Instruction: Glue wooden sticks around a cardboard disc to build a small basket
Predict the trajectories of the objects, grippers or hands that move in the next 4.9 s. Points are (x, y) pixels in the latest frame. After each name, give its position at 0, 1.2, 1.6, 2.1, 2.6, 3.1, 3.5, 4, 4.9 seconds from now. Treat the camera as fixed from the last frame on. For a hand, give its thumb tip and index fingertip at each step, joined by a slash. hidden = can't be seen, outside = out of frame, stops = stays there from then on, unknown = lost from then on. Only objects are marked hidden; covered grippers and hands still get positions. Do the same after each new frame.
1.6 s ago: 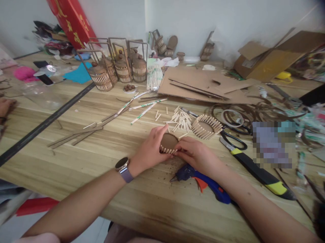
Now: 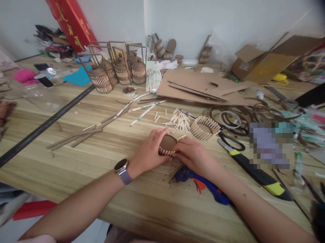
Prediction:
blue hot glue gun: (193, 176) (194, 171) (201, 161) (206, 155) (206, 161) (200, 164) (199, 164) (199, 164) (206, 165)
left hand: (170, 158)/(171, 128) (168, 157)/(163, 122) (166, 155)/(163, 123) (166, 156)/(165, 123) (166, 157)/(164, 123) (166, 156)/(165, 124) stops
right hand: (173, 152)/(174, 156) (209, 185)/(207, 181) (211, 174)/(210, 171) (197, 164)/(201, 169) (194, 166)/(188, 161) (190, 168)/(190, 168) (191, 168)/(190, 169) (190, 167)/(189, 168) (200, 173)/(202, 182)

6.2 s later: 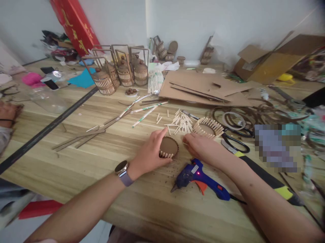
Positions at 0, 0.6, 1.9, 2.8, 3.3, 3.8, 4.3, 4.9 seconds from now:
blue hot glue gun: (194, 173) (194, 173) (194, 173) (194, 173) (194, 173) (194, 173) (198, 171) (209, 159)
short wooden stick: (185, 142) (187, 142) (173, 156) (174, 156) (173, 156) (170, 155) hidden hidden
left hand: (170, 160)/(169, 127) (170, 160)/(170, 128) (171, 161)/(169, 127) (170, 163)/(171, 127) (167, 160)/(172, 130) (165, 158)/(165, 124) stops
right hand: (190, 144)/(187, 145) (188, 144)/(187, 147) (176, 156)/(176, 158) (176, 156)/(177, 160) (176, 157)/(176, 159) (200, 173)/(209, 174) (214, 179)/(212, 176) (201, 168)/(202, 172)

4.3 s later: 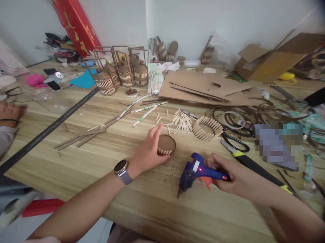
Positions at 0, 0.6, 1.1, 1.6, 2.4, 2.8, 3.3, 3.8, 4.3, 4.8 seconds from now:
blue hot glue gun: (197, 169) (208, 157) (202, 164) (200, 164) (200, 164) (200, 164) (211, 164) (192, 172) stops
short wooden stick: hidden hidden hidden hidden hidden hidden hidden hidden (179, 135) (178, 144)
right hand: (213, 178)/(211, 175) (200, 167)/(201, 171) (194, 171)/(195, 172) (192, 169)/(193, 171) (191, 169)/(192, 171) (191, 169)/(192, 170) (203, 170)/(200, 173) (196, 155)/(192, 155) (182, 135)/(179, 137) (183, 147)/(179, 147)

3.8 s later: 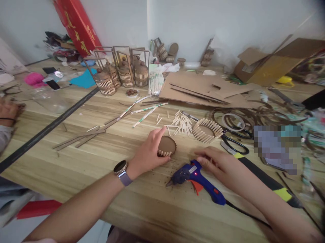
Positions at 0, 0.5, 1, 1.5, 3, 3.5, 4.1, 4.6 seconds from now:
blue hot glue gun: (192, 173) (192, 173) (192, 173) (192, 173) (192, 173) (192, 173) (192, 173) (212, 157)
short wooden stick: hidden (179, 136) (179, 146) (174, 154) (171, 155) (168, 153) hidden hidden
right hand: (196, 157)/(192, 156) (182, 136)/(179, 138) (183, 149)/(180, 148) (178, 154)/(174, 154) (175, 154)/(172, 155) (181, 150)/(174, 149) (204, 187)/(204, 183) (208, 171)/(207, 169)

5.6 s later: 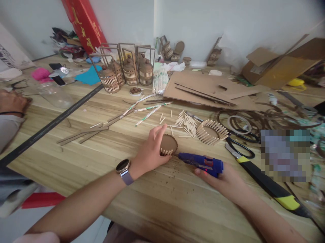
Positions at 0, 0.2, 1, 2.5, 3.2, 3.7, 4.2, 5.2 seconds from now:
blue hot glue gun: (205, 163) (203, 164) (202, 164) (196, 178) (192, 174) stops
short wooden stick: (185, 136) (185, 136) (185, 136) (185, 136) (182, 138) (183, 141) (174, 153) (174, 154)
right hand: (194, 168)/(193, 168) (193, 168)/(193, 169) (193, 168)/(192, 169) (195, 177)/(198, 180) (186, 140)/(182, 138) (185, 141)/(184, 145) (178, 153)/(176, 156) (175, 153)/(176, 155)

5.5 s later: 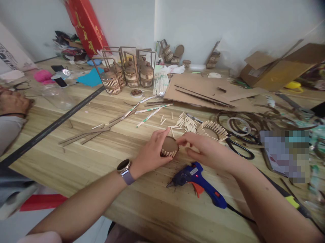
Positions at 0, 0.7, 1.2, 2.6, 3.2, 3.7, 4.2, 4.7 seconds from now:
blue hot glue gun: (193, 175) (194, 175) (209, 159) (203, 164) (201, 164) stops
left hand: (170, 157)/(172, 127) (162, 154)/(174, 139) (167, 156)/(169, 126) (166, 154)/(169, 125) stops
right hand: (188, 149)/(179, 149) (206, 193)/(208, 188) (210, 172)/(209, 167) (193, 168)/(191, 167) stops

